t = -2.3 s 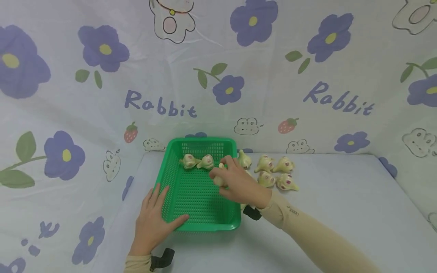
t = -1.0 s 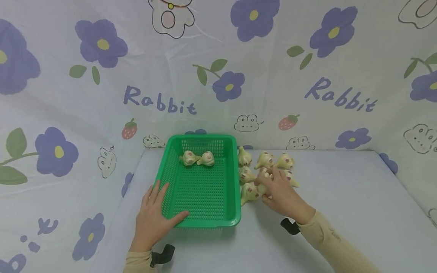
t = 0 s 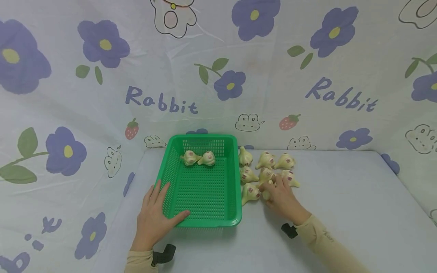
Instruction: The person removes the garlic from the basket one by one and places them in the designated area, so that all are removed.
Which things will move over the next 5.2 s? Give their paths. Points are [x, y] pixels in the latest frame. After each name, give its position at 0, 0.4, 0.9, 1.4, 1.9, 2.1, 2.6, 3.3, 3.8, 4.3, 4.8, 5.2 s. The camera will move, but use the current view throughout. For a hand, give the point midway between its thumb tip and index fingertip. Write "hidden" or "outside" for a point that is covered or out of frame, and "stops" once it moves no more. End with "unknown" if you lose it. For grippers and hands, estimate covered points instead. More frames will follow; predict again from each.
right hand: [264, 191] [263, 191] [262, 190] [263, 185] [264, 174] [261, 172] [251, 169] [230, 162] [219, 161] [213, 157] [207, 153] [204, 153]

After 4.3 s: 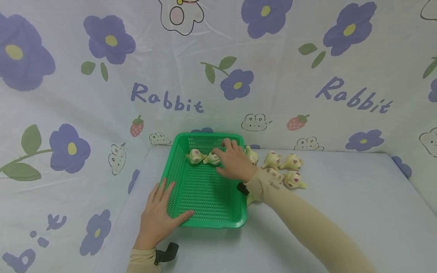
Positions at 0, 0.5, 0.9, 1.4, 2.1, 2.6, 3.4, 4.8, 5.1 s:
garlic bulb: [214, 158] [214, 158] [214, 158] [214, 158] [207, 158] [207, 160] [206, 161] [207, 151] [207, 150]
right hand: [218, 157] [212, 152] [209, 152] [210, 151] [211, 156] [211, 158] [213, 159] [211, 155] [210, 155]

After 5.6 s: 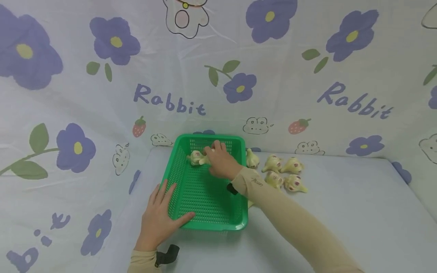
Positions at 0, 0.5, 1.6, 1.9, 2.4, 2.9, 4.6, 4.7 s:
garlic bulb: [212, 152] [219, 161] [254, 176] [266, 178] [281, 185] [296, 187] [298, 197] [298, 197]
right hand: [214, 158] [221, 162] [251, 173] [264, 175] [278, 181] [290, 184] [293, 192] [293, 192]

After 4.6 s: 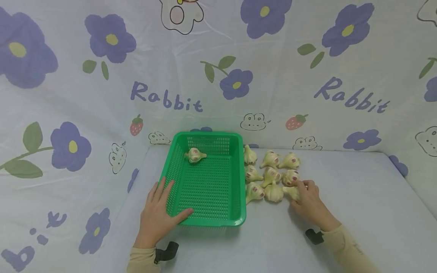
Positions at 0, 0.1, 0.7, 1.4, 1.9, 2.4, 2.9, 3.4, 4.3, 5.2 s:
right hand: [291, 188] [291, 187] [291, 185] [292, 179] [288, 179] [275, 174] [255, 169] [239, 163] [216, 156] [205, 155]

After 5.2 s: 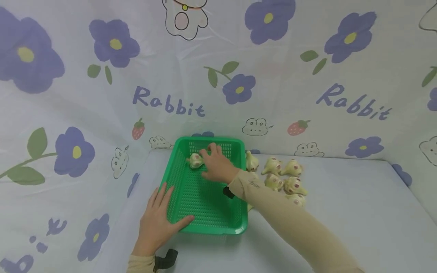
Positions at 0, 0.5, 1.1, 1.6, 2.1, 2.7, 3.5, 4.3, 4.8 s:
garlic bulb: [196, 161] [196, 161] [196, 161] [192, 161] hidden hidden hidden [188, 155] [187, 156]
right hand: [206, 160] [200, 159] [198, 155] [196, 157] [195, 160] [195, 163] [197, 164] [192, 159] [191, 161]

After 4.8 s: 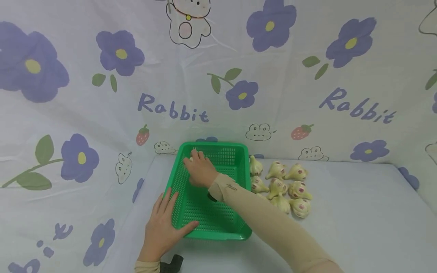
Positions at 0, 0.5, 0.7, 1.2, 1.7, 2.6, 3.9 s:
garlic bulb: [191, 161] [194, 164] [196, 165] [204, 170] [216, 175] [253, 187] [260, 210]
right hand: [195, 165] [199, 170] [200, 171] [207, 175] [218, 179] [255, 185] [263, 207]

